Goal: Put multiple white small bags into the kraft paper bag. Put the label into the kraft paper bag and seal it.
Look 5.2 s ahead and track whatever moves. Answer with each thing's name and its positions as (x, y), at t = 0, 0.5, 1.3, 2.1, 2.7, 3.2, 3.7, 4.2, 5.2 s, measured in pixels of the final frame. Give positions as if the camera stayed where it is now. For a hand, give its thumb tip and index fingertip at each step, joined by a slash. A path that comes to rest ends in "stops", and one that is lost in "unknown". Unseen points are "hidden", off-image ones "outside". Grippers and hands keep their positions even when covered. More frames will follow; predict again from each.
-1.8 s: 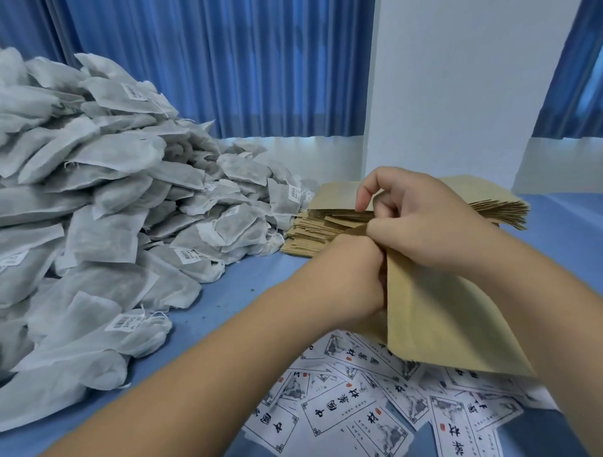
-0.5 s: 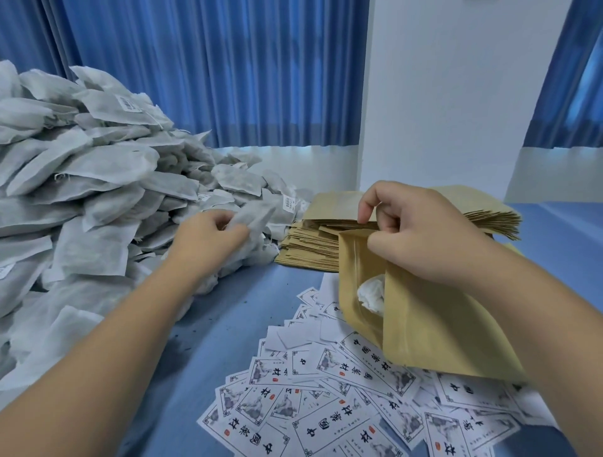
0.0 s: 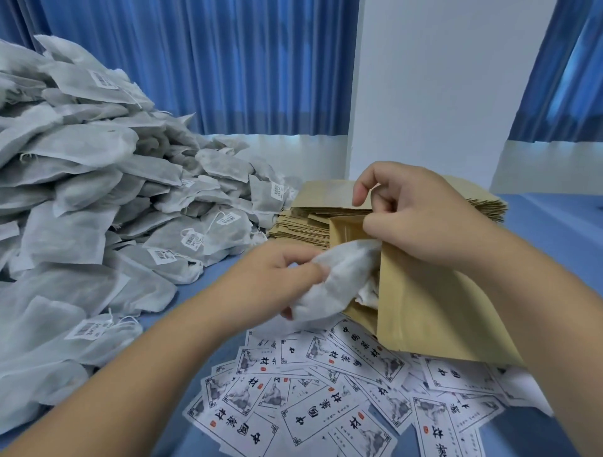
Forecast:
kraft paper bag: (438, 297) (437, 298) (441, 293) (548, 338) outside outside outside outside outside
small white sachet: (334, 281) (364, 273) (377, 279) (493, 323) (577, 374) (585, 377) (601, 381) outside outside
printed white paper label: hidden hidden hidden (374, 348) (392, 354) (392, 352) (479, 331) hidden hidden
left hand: (332, 270)/(345, 272) (360, 290)/(371, 257) (319, 298)/(331, 298) (359, 339)/(366, 338) (374, 368)/(365, 357) (354, 338)/(384, 334) (479, 362)/(473, 355) (437, 317)/(458, 336) (597, 424)/(601, 319)
right hand: (372, 222)/(356, 209) (371, 220)/(359, 208) (383, 218)/(371, 212) (480, 259)/(480, 258) (519, 287)/(524, 291) (525, 287)/(528, 291) (525, 285)/(531, 291) (530, 286)/(536, 290) (584, 328)/(574, 328)

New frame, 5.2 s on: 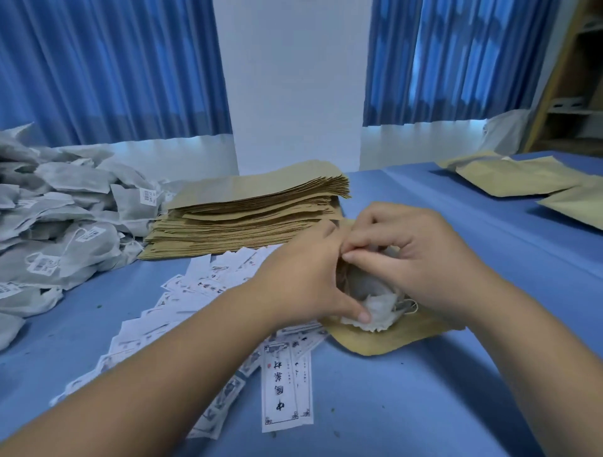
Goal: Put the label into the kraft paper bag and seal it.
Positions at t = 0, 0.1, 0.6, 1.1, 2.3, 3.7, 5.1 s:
kraft paper bag: (400, 302) (406, 294) (405, 273) (410, 273) (412, 265) (421, 257) (412, 260)
small white sachet: (377, 303) (395, 309) (416, 311) (409, 299) hidden hidden hidden
left hand: (369, 319)/(370, 248) (380, 308)/(383, 260) (410, 308)/(403, 257) (369, 280)/(385, 278) (406, 330)/(408, 293) (326, 289)/(340, 282) (322, 275)/(331, 268)
right hand: (345, 256)/(335, 257) (367, 264)/(355, 265) (452, 298)/(419, 272) (437, 305)/(409, 299) (444, 337)/(419, 304) (496, 290)/(489, 303) (490, 292)/(485, 290)

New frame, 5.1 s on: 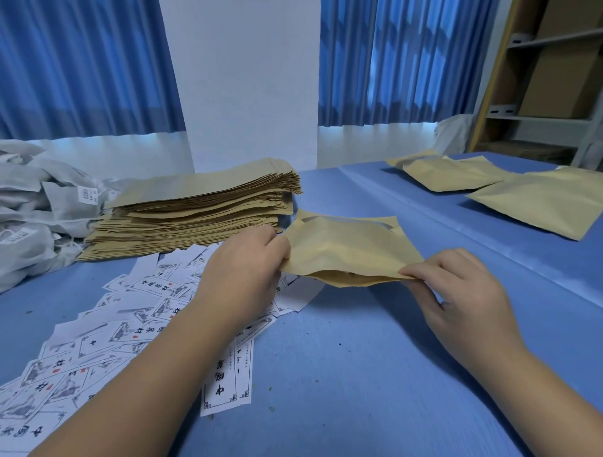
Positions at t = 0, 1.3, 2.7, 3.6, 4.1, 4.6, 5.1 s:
kraft paper bag: (347, 249) (348, 256) (335, 249) (349, 242) (379, 259) (410, 230) (453, 178)
left hand: (265, 267)/(274, 259) (302, 289)/(304, 284) (322, 318)/(333, 311) (307, 272)/(305, 278) (343, 277)/(346, 284) (406, 241)/(414, 237) (432, 199)/(430, 193)
right hand: (410, 273)/(408, 272) (419, 287)/(403, 285) (389, 303)/(386, 311) (435, 243)/(422, 253) (419, 280)/(410, 253) (458, 242)/(449, 220) (497, 216)/(511, 207)

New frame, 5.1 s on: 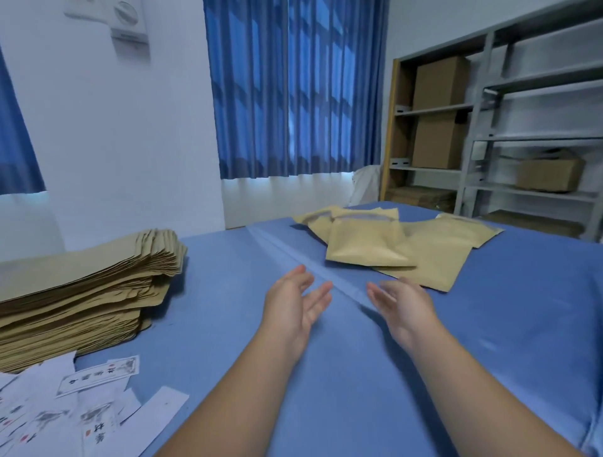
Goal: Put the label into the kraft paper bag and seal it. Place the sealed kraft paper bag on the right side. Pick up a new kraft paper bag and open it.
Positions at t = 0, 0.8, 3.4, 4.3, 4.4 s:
kraft paper bag: (71, 265) (71, 265) outside (94, 342) (103, 373)
left hand: (307, 277)/(308, 268) outside outside outside outside
right hand: (375, 284)/(388, 272) (48, 380)/(27, 373) outside (118, 340)/(109, 328) (135, 351)/(127, 341)

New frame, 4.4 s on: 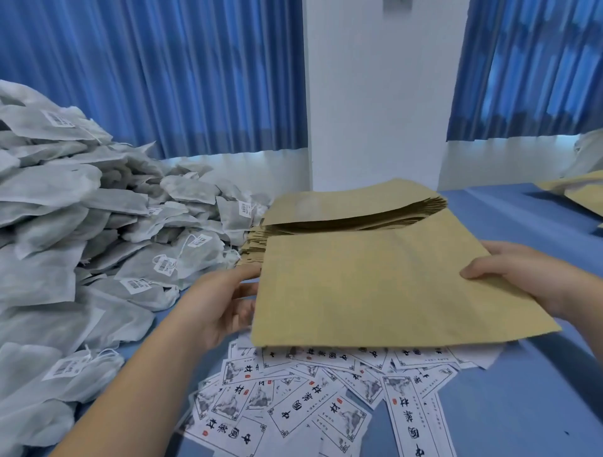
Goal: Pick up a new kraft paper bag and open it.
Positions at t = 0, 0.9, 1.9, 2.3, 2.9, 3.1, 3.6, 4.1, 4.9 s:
kraft paper bag: (386, 287) (428, 320) (443, 333) (449, 332) (457, 337) (459, 346) (435, 347) (413, 334) (434, 354)
left hand: (265, 272)/(274, 278) (319, 283)/(319, 294) (363, 303)/(351, 336) (355, 324)/(373, 330) (349, 334)/(352, 326) (353, 323)/(356, 310) (340, 331)/(350, 318) (328, 309)/(312, 278) (353, 307)/(324, 329)
right hand: (462, 274)/(446, 264) (321, 274)/(331, 292) (331, 307)/(342, 317) (340, 306)/(358, 312) (358, 304)/(380, 300) (362, 299)/(372, 291) (359, 290)/(355, 294) (331, 277)/(327, 280) (317, 272)/(316, 272)

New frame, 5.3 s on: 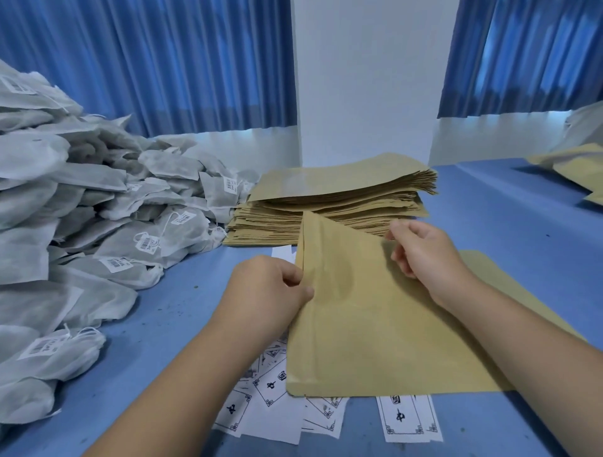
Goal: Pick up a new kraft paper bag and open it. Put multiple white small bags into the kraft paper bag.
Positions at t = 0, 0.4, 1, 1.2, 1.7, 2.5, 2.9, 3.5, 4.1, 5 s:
kraft paper bag: (415, 316) (411, 321) (408, 310) (395, 306) (397, 298) (412, 265) (410, 268) (388, 264) (405, 266) (424, 264)
small white sachet: (133, 197) (133, 197) (133, 197) (133, 197) (133, 197) (133, 197) (133, 197) (149, 182) (173, 178) (332, 219)
left hand: (311, 282)/(301, 291) (304, 275)/(313, 280) (333, 251)/(340, 230) (335, 254)/(346, 233) (335, 237)/(355, 282) (362, 280)/(370, 279) (241, 231)/(246, 223) (155, 196)/(149, 182) (163, 190)/(177, 186) (303, 238)/(332, 190)
right hand: (392, 220)/(385, 239) (397, 219)/(387, 242) (275, 210)/(294, 221) (282, 233)/(291, 239) (322, 226)/(308, 229) (341, 209)/(327, 213) (335, 215)/(314, 214) (330, 221)/(313, 213) (335, 218)/(318, 214) (329, 223)/(326, 209)

